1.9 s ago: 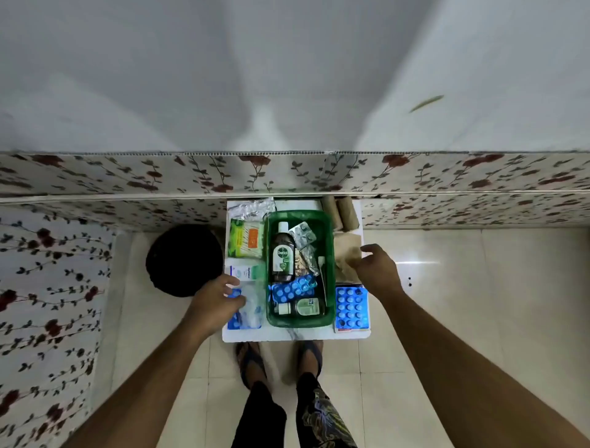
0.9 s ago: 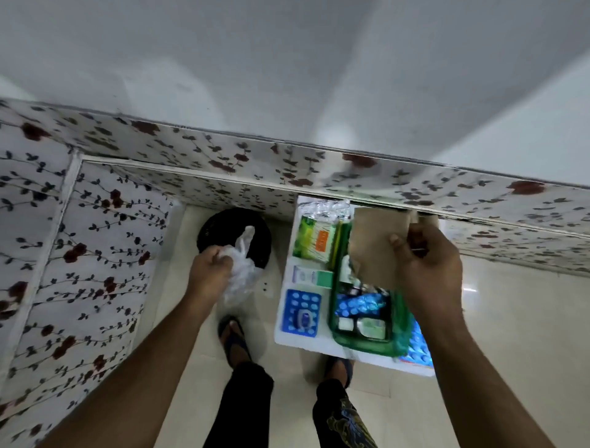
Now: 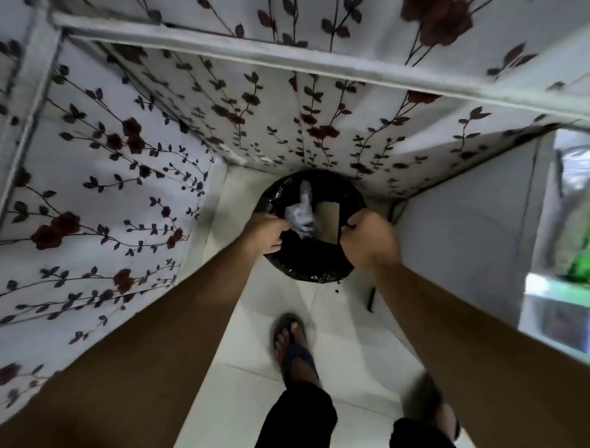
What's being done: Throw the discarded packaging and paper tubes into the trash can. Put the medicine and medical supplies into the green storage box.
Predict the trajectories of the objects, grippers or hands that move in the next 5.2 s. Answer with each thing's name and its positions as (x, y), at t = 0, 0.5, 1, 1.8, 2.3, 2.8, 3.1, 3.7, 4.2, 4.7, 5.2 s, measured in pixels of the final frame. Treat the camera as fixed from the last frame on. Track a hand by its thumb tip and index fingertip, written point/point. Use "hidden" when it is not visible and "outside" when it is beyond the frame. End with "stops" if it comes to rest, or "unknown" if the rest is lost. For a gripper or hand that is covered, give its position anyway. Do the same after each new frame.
left hand: (291, 229)/(287, 225) (437, 266)/(458, 261) outside unknown
right hand: (348, 228)/(349, 228) outside outside outside outside outside outside outside outside outside outside

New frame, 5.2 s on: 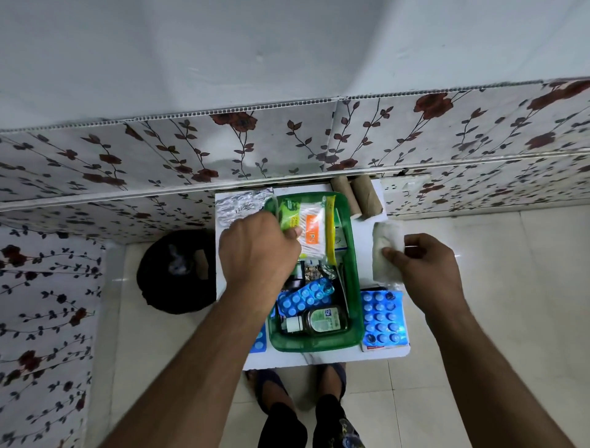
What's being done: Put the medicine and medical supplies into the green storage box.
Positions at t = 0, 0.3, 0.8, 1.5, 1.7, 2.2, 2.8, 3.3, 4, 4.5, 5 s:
cotton swab packet: (307, 228) (310, 241) (296, 240) stops
white gauze roll: (387, 252) (395, 254) (303, 307) (290, 319) stops
small Vaseline jar: (249, 335) (249, 335) (249, 335) (246, 331) (247, 333) (274, 296) (336, 323) hidden hidden hidden hidden
blue pill blister pack: (383, 318) (383, 318) (383, 318) (383, 318) (381, 318) (385, 317) (401, 279) (311, 314) (313, 323) stops
blue pill blister pack: (259, 340) (259, 340) (259, 340) (259, 340) (259, 340) (259, 340) (259, 340) (259, 340) (239, 328) (216, 295) (319, 288)
left hand: (298, 223)/(273, 235) (303, 259)/(295, 217) (247, 248)/(247, 235) (249, 338)/(242, 308) (251, 350)/(249, 317) (288, 313)/(282, 278) (287, 277)/(294, 268) (227, 298)/(233, 289) (250, 327)/(218, 315) (217, 286)/(197, 260) (304, 280)/(309, 264)
right hand: (387, 247)/(395, 243) (392, 248)/(400, 243) (304, 302)/(310, 292) (382, 275)/(388, 272) (382, 313)/(399, 294) (392, 311)/(403, 304) (415, 270)/(422, 257) (343, 297)/(329, 277) (393, 278)/(397, 270) (383, 231)/(394, 221) (379, 207)/(376, 211)

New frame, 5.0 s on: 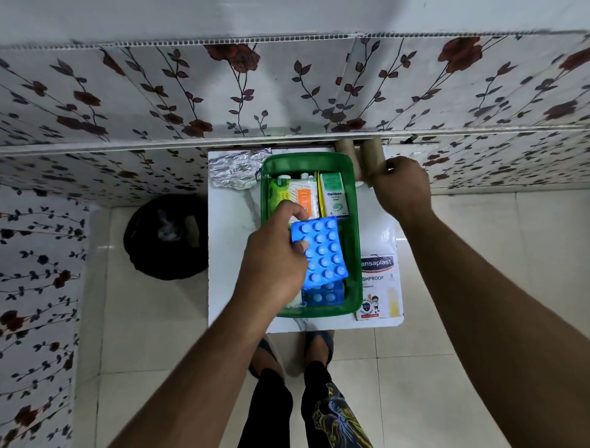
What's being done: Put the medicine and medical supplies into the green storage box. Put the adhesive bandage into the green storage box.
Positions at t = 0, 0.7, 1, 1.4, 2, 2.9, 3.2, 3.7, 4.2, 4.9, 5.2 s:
brown bandage roll: (373, 159) (355, 220) (283, 263) (277, 270) (282, 277) stops
brown bandage roll: (348, 156) (348, 156) (348, 156) (348, 156) (347, 148) (405, 200) (409, 207) (369, 233) (303, 274) (320, 285) (320, 285)
silver foil pill strip: (238, 169) (238, 169) (238, 169) (238, 169) (241, 165) (338, 265) (332, 263) (337, 253) stops
left hand: (302, 243)/(308, 227) (264, 224)/(273, 212) (217, 233)/(228, 223) (223, 241)/(231, 233) (241, 169)/(218, 173) (320, 234)/(337, 212) (320, 231)/(336, 211) (301, 215)/(325, 197) (220, 219)/(232, 212) (272, 203)/(289, 198) (325, 207)/(343, 203)
right hand: (383, 172)/(379, 177) (358, 233)/(353, 234) (285, 257)/(293, 268) (282, 269)/(279, 234) (347, 141)/(354, 156) (412, 173)/(400, 195) (413, 184)/(403, 202) (370, 207)/(368, 230) (305, 268)/(305, 252) (379, 274)/(402, 261) (383, 278)/(399, 267)

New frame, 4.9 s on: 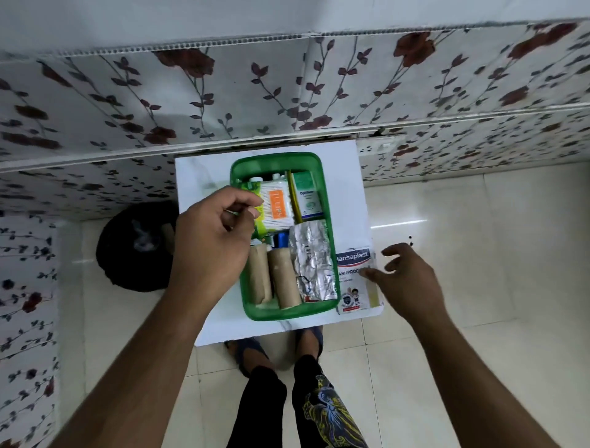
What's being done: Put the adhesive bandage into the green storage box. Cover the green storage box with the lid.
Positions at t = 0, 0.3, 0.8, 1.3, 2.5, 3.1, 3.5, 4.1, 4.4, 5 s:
Hansaplast bandage packet: (357, 280) (367, 279) (430, 241) (289, 192) (281, 193) (281, 193) (281, 193) (281, 193) hidden hidden
Hansaplast bandage packet: hidden hidden (379, 289) (362, 280) (288, 253) (292, 248) (292, 248) (292, 248) hidden hidden
green storage box: (285, 236) (285, 236) (285, 236) (285, 236) (285, 236) (292, 235) (333, 227) (285, 240) stops
green lid with yellow label: hidden hidden hidden hidden hidden hidden (270, 239) (227, 233) (266, 233) (277, 239)
left hand: (249, 208)/(265, 202) (302, 208)/(320, 204) (408, 221)/(403, 191) (279, 182)/(268, 150) (218, 219)/(220, 202) (243, 241)/(249, 241) (261, 246)/(253, 256) (245, 222)/(225, 235) (315, 239)/(281, 223) (246, 205)/(242, 190)
right hand: (362, 268)/(383, 254) (366, 271)/(381, 259) (428, 236)/(429, 234) (358, 273)/(387, 250) (294, 268)/(289, 217) (339, 240)/(344, 250) (389, 241)/(395, 260) (328, 246)/(333, 256) (348, 235)/(336, 239) (313, 219)/(326, 198)

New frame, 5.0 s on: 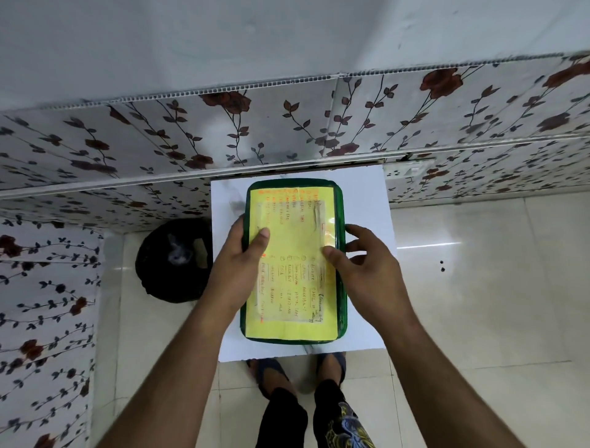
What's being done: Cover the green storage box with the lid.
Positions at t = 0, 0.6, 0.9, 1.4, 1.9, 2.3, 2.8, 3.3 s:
left hand: (266, 229)/(262, 213) (276, 230)/(257, 198) (277, 230)/(259, 197) (267, 174)/(281, 188) (260, 183)/(262, 178) (274, 239)/(276, 235) (280, 318)/(279, 300) (285, 318)/(280, 298)
right hand: (329, 244)/(343, 222) (347, 243)/(346, 221) (343, 240)/(348, 220) (341, 180)/(323, 197) (347, 195)/(343, 190) (337, 245)/(334, 233) (329, 318)/(333, 291) (325, 313)/(333, 285)

